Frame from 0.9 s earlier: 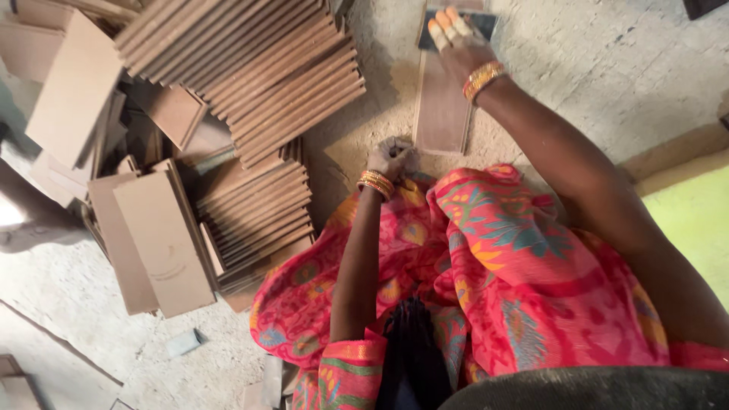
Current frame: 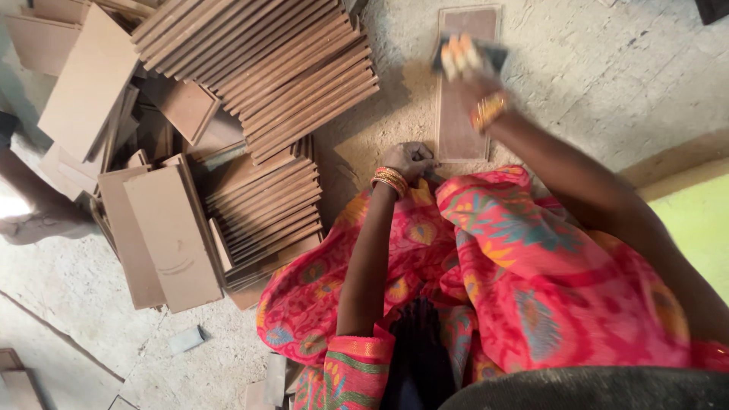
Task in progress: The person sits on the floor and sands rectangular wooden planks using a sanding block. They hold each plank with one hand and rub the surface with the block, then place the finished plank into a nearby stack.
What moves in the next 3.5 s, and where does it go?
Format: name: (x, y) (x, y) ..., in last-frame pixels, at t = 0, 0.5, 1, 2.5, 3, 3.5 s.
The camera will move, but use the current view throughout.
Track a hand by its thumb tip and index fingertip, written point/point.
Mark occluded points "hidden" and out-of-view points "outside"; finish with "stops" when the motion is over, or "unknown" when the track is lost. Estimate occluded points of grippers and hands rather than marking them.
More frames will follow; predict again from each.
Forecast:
dark sanding block: (469, 57) (479, 69) (489, 147) hidden (511, 118) hidden
right hand: (455, 69)/(439, 38) (468, 74)/(448, 48) (470, 150)/(460, 127) unknown

